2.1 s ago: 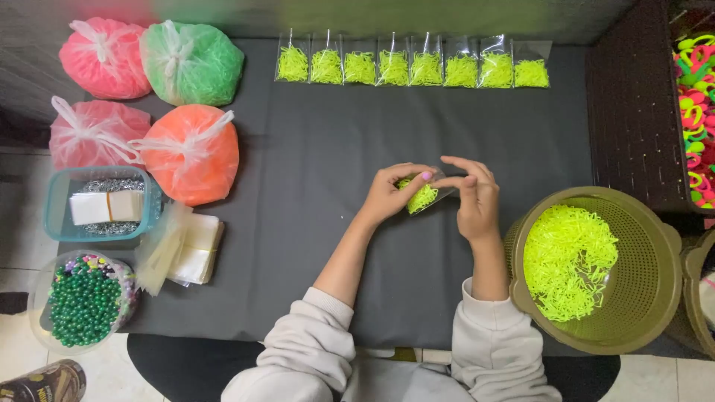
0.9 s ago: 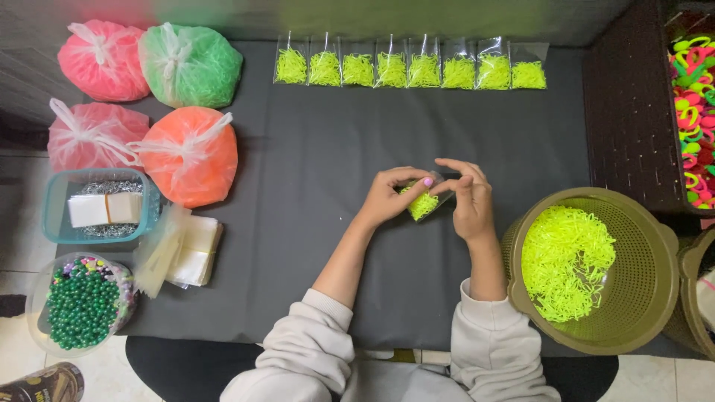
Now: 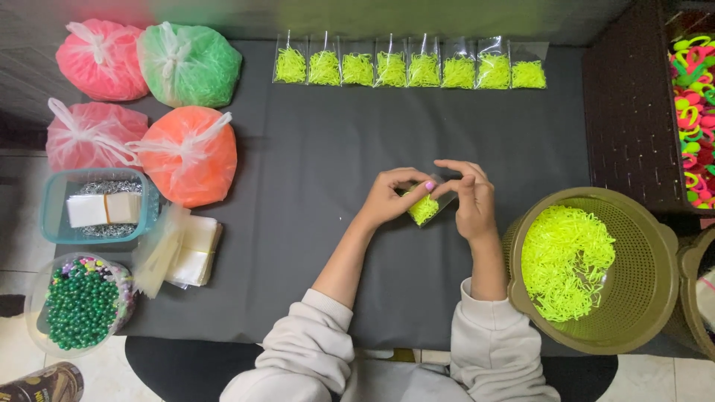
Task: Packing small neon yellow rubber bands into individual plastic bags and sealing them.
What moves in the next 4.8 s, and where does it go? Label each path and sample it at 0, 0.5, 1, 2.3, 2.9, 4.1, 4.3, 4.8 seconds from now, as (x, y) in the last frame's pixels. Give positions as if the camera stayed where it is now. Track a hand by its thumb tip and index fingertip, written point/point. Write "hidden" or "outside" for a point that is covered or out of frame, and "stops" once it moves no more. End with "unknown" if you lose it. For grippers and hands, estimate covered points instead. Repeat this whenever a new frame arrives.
small plastic bag of yellow rubber bands: (425, 207) (424, 194) (423, 196) (417, 195) (413, 190) (422, 186) stops
left hand: (433, 185)/(436, 182) (424, 173)/(427, 170) (424, 181)/(424, 176) (419, 181)/(419, 176) (419, 178)/(419, 162) (415, 179)/(415, 154) (412, 175)/(409, 151) (416, 169)/(422, 163)
right hand: (474, 173)/(432, 197) (426, 178)/(432, 169) (429, 176)/(427, 172) (427, 174)/(429, 166) (425, 175)/(427, 168) (436, 170)/(441, 158) (437, 168)/(453, 160) (436, 171)/(424, 167)

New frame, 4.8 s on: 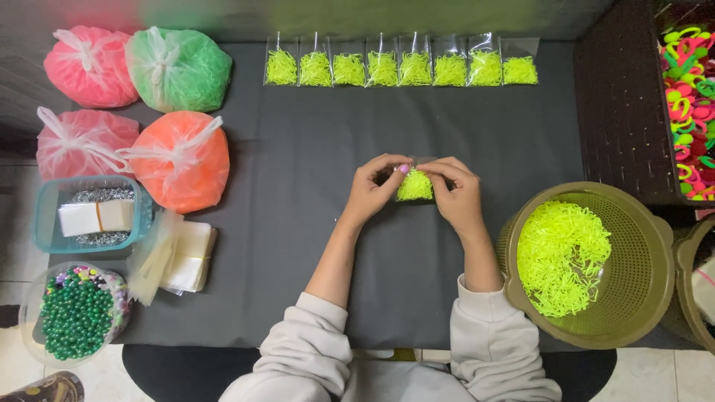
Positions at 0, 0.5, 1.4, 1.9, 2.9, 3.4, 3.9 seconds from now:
left hand: (409, 167)/(415, 161) (409, 168)/(415, 159) (409, 168)/(412, 164) (406, 173)/(409, 160) (406, 174)/(408, 168) (407, 176)/(414, 171) (411, 175)/(394, 139)
right hand: (429, 169)/(417, 166) (428, 168)/(417, 166) (426, 165)/(423, 161) (417, 172)/(418, 159) (416, 174)/(418, 166) (416, 173)/(414, 171) (419, 170)/(421, 148)

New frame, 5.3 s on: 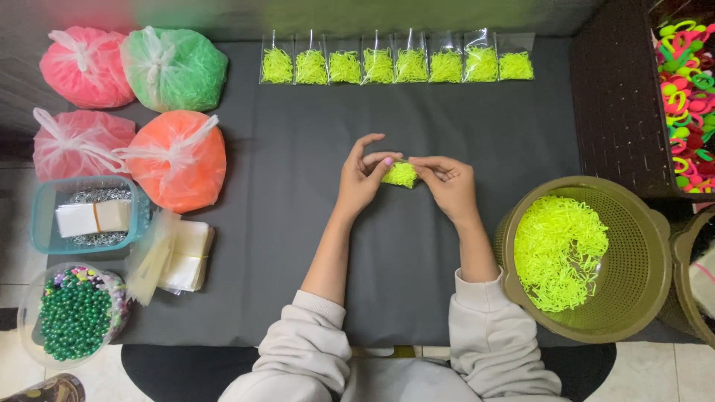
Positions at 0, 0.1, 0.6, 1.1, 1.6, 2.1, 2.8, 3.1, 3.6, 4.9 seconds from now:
small plastic bag of yellow rubber bands: (400, 173) (399, 173) (399, 161) (356, 144) (272, 115) (275, 112) stops
left hand: (392, 161)/(385, 136) (388, 161)/(383, 136) (417, 180)/(387, 136) (369, 162)/(338, 129) (288, 128)/(249, 105) (290, 122)/(240, 101) (295, 115)/(243, 96) (292, 121)/(246, 101) (291, 124)/(246, 104) (159, 246)/(143, 229)
right hand: (413, 165)/(412, 158) (411, 166)/(411, 158) (416, 157)/(418, 147) (408, 156)/(429, 128) (411, 156)/(428, 131) (412, 158)/(426, 133) (412, 158)/(423, 137) (412, 158)/(422, 139) stops

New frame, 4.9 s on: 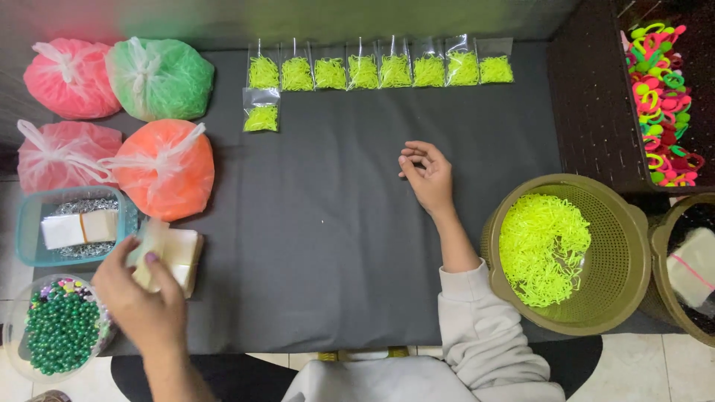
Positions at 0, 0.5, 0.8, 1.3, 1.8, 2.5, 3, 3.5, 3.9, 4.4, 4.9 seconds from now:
small clear plastic bag: hidden hidden (147, 247) (261, 204) (388, 156) (391, 173) (383, 161) (385, 158) (400, 171) (405, 165) (387, 147)
left hand: (145, 256)/(129, 239) (162, 279)/(157, 245) (148, 266)/(153, 251) (275, 207)/(260, 201) (390, 169)/(385, 163) (389, 167)/(375, 147) (378, 157)/(369, 146) (378, 155)/(370, 145) (399, 169)/(392, 146) (402, 173)/(396, 151) (376, 151)/(370, 139)
right hand: (402, 159)/(405, 146) (403, 157)/(405, 147) (402, 157)/(405, 146) (402, 157)/(406, 146) (409, 154)/(406, 150) (398, 162)/(404, 150) (395, 163)/(410, 152) (394, 162)/(404, 158) (399, 163)/(397, 168) (409, 162)/(393, 161) (447, 233)/(453, 215)

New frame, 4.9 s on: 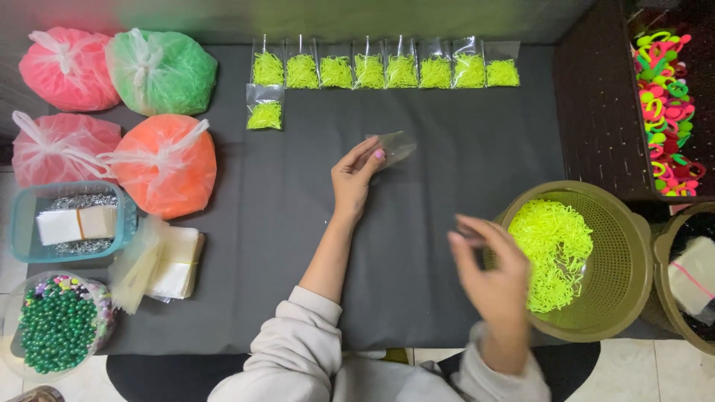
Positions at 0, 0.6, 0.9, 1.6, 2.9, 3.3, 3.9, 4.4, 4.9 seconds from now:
small clear plastic bag: (392, 148) (390, 145) (390, 143) (396, 149) (408, 168) (408, 168) (407, 178) stops
bunch of neon yellow rubber bands: hidden hidden (574, 248) (501, 242) (436, 170) (429, 174) (416, 182) (411, 177) (408, 176)
left hand: (381, 152)/(375, 139) (379, 150)/(376, 137) (378, 150)/(376, 137) (385, 154)/(383, 139) (402, 168)/(396, 148) (402, 168)/(396, 149) (413, 204)/(402, 149) (411, 199)/(399, 152) (416, 197)/(400, 154)
right hand: (452, 236)/(459, 219) (534, 289)/(556, 294) (561, 249)/(579, 244) (497, 243)/(513, 234) (437, 170)/(439, 163) (432, 174)/(430, 169) (430, 183)/(421, 188) (423, 184)/(425, 173) (429, 181)/(422, 175)

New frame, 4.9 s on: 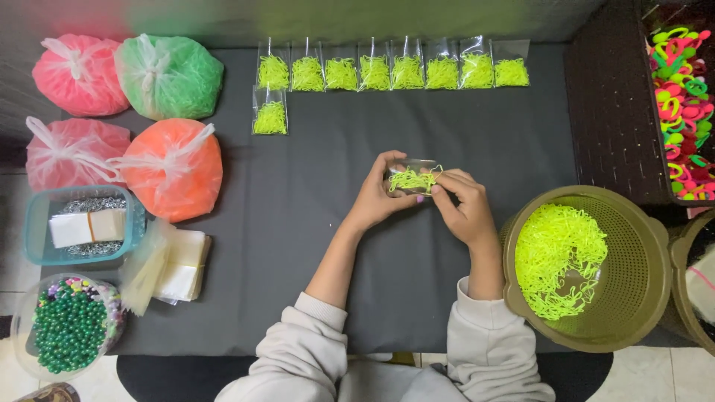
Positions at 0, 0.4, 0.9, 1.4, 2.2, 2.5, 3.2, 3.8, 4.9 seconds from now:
small clear plastic bag: (410, 178) (414, 178) (416, 178) (413, 177) (398, 167) (409, 176) (380, 152) (408, 174) (412, 181)
bunch of neon yellow rubber bands: (411, 179) (410, 179) (411, 179) (411, 178) (394, 167) (406, 175) (376, 155) (404, 174) (406, 183)
left hand: (420, 200)/(403, 156) (424, 200)/(405, 159) (424, 200)/(406, 159) (425, 198)/(404, 157) (416, 188)/(384, 147) (423, 199)/(400, 157) (403, 172)/(367, 139) (419, 192)/(400, 153) (421, 197)/(421, 165)
right hand: (432, 184)/(425, 178) (437, 172)/(431, 169) (438, 171)/(452, 164) (457, 166)/(456, 153) (441, 169)/(443, 168) (434, 173)/(437, 168) (425, 190)/(420, 183) (440, 171)/(438, 162) (431, 184)/(403, 176)

